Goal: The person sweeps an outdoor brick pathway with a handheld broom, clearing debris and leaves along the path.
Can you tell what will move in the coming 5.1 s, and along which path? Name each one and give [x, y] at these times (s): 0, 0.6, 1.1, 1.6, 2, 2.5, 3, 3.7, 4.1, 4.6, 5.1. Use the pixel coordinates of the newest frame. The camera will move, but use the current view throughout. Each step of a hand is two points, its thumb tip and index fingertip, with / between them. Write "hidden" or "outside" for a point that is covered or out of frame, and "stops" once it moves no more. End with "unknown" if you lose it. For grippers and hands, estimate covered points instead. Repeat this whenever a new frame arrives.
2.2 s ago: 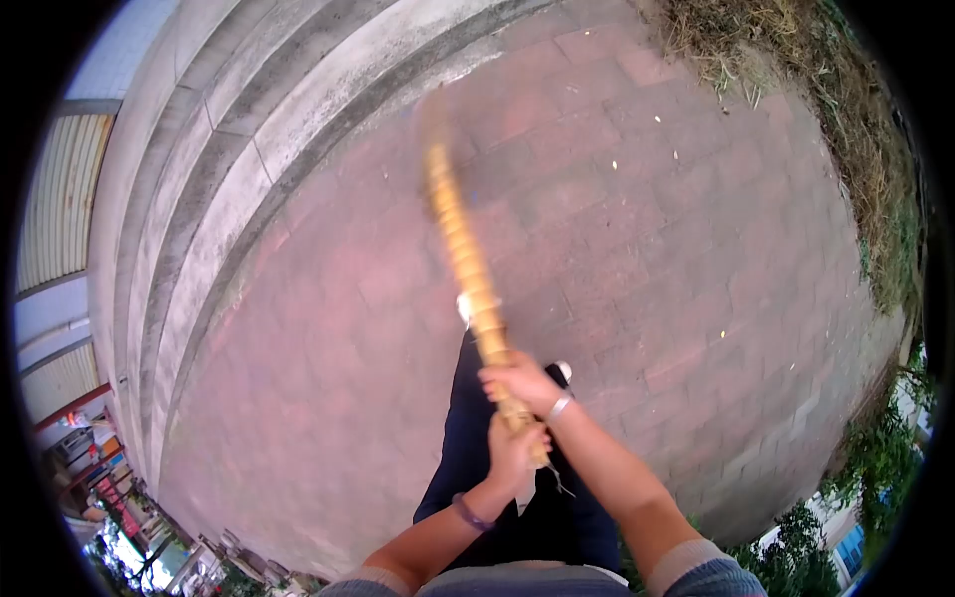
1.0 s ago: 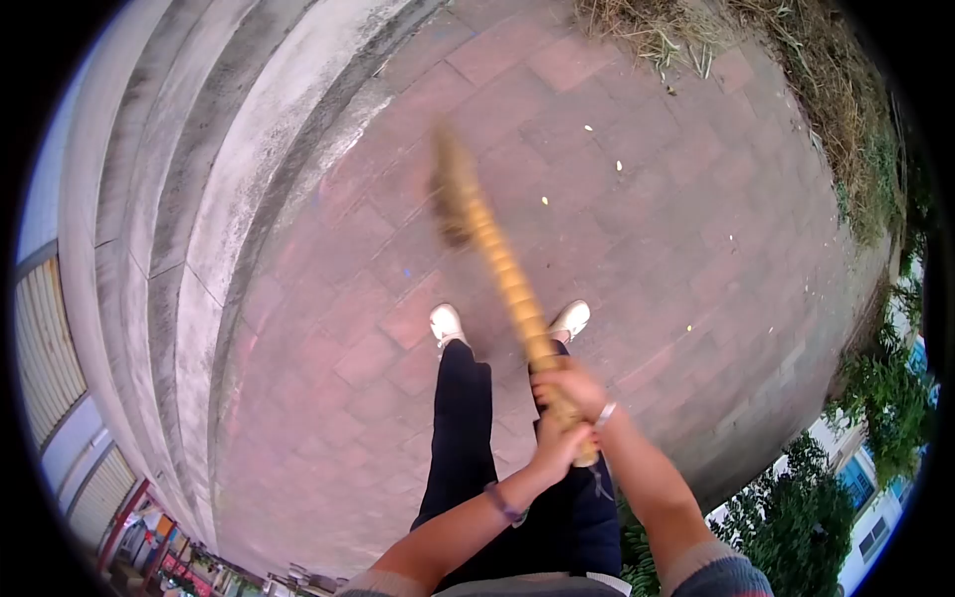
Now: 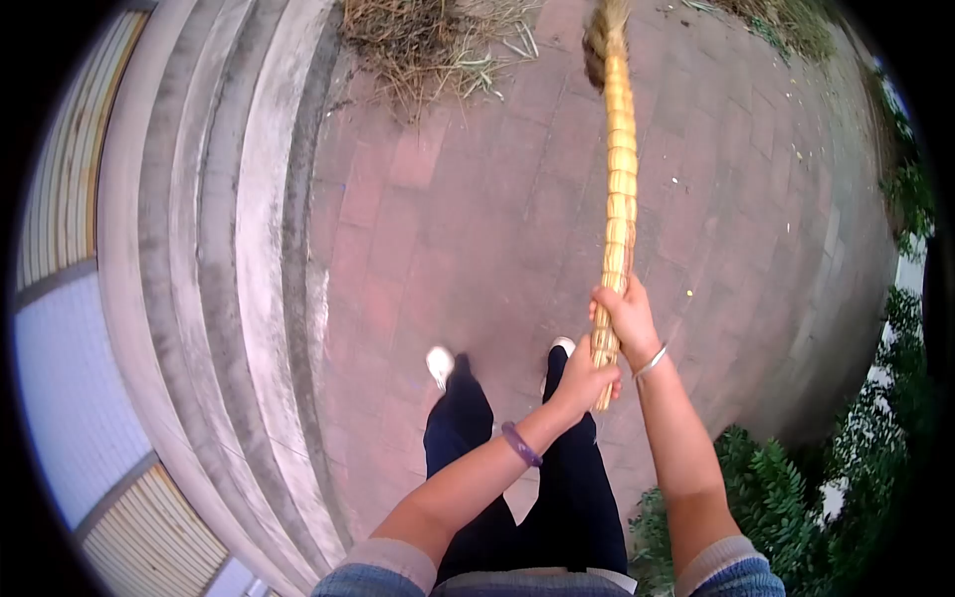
straw broom with yellow bound handle: [621, 179] [532, 386] [518, 96] [596, 342] [643, 110] [718, 390] [769, 177] [706, 28] [806, 110] [812, 155] [854, 221]
left hand: [620, 369]/[613, 348] [478, 411]/[476, 410] [442, 231]/[452, 218] [567, 364]/[551, 366] [610, 231]/[604, 220] [663, 308]/[660, 299] [640, 247]/[634, 242] [622, 105]/[619, 106] [656, 84]/[655, 84] [731, 125]/[724, 125] [798, 124]/[793, 123]
right hand: [596, 290]/[602, 282] [497, 384]/[490, 388] [446, 153]/[458, 159] [570, 341]/[561, 342] [612, 173]/[613, 175] [699, 381]/[696, 379] [743, 223]/[737, 225] [678, 30]/[678, 36] [792, 122]/[788, 130] [793, 136]/[792, 140] [853, 220]/[849, 223]

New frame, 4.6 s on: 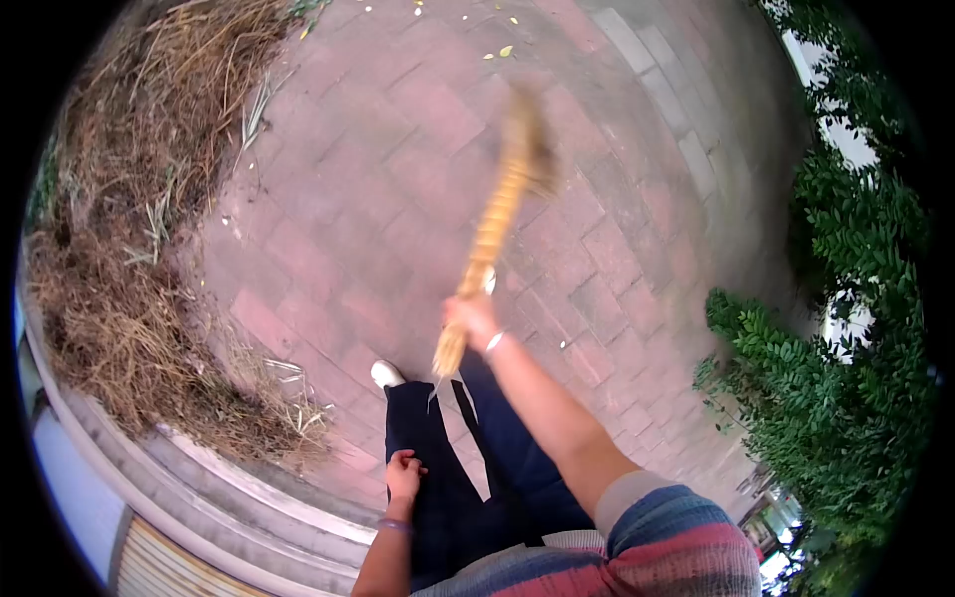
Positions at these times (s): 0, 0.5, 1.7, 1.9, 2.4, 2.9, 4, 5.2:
straw broom with yellow bound handle: [494, 227] [624, 244] outside outside outside outside outside outside
left hand: [415, 460]/[413, 453] [430, 370]/[428, 359] outside/[601, 10] outside outside outside outside unknown
right hand: [448, 299]/[453, 297] [598, 347]/[597, 347] outside/[588, 0] outside outside outside outside outside

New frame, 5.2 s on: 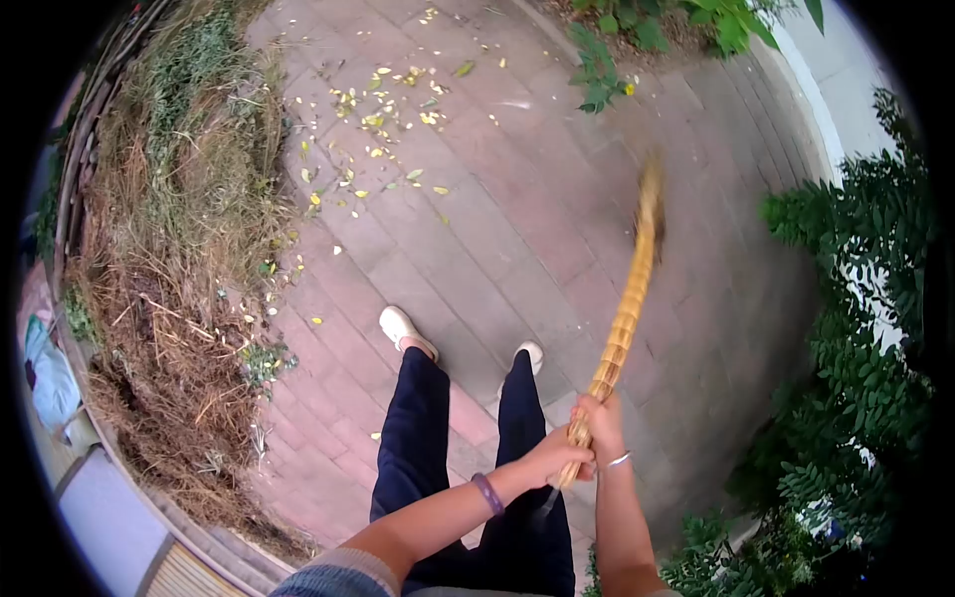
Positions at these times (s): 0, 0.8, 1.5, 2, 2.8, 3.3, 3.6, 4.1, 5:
straw broom with yellow bound handle: [631, 303] [372, 259] [224, 335] [241, 415] [300, 480] [300, 497] [260, 436] [194, 281] [336, 7]
left hand: [589, 452]/[591, 443] [370, 451]/[373, 430] [310, 484]/[301, 467] [293, 486]/[291, 478] [316, 491]/[322, 489] [327, 507]/[330, 502] [280, 463]/[287, 458] [269, 434]/[264, 408] [332, 64]/[340, 63]
right hand: [580, 396]/[585, 397] [347, 378]/[355, 374] [261, 446]/[267, 431] [270, 467]/[274, 467] [332, 491]/[339, 493] [338, 512]/[346, 510] [290, 457]/[298, 453] [222, 393]/[229, 374] [320, 63]/[330, 64]

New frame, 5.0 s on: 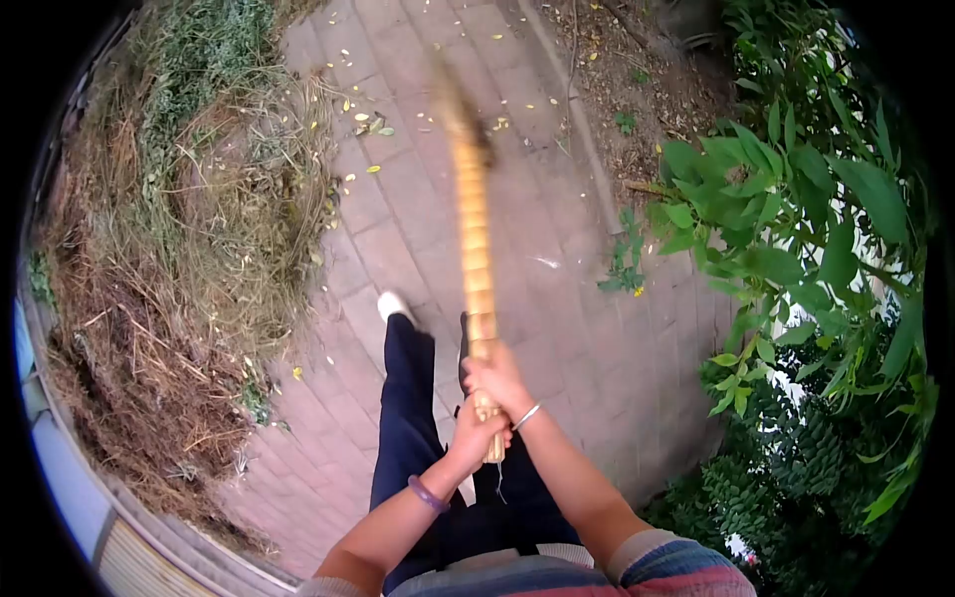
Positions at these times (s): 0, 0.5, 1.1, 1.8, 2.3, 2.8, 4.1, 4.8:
straw broom with yellow bound handle: [475, 246] [274, 179] [393, 76] outside outside outside hidden hidden
left hand: [503, 419]/[501, 404] [388, 316]/[373, 300] [421, 172]/[420, 169] [461, 26]/[457, 28] outside outside unknown
right hand: [468, 361]/[473, 358] [323, 282]/[332, 276] [385, 149]/[394, 150] [407, 31]/[415, 36] outside outside unknown

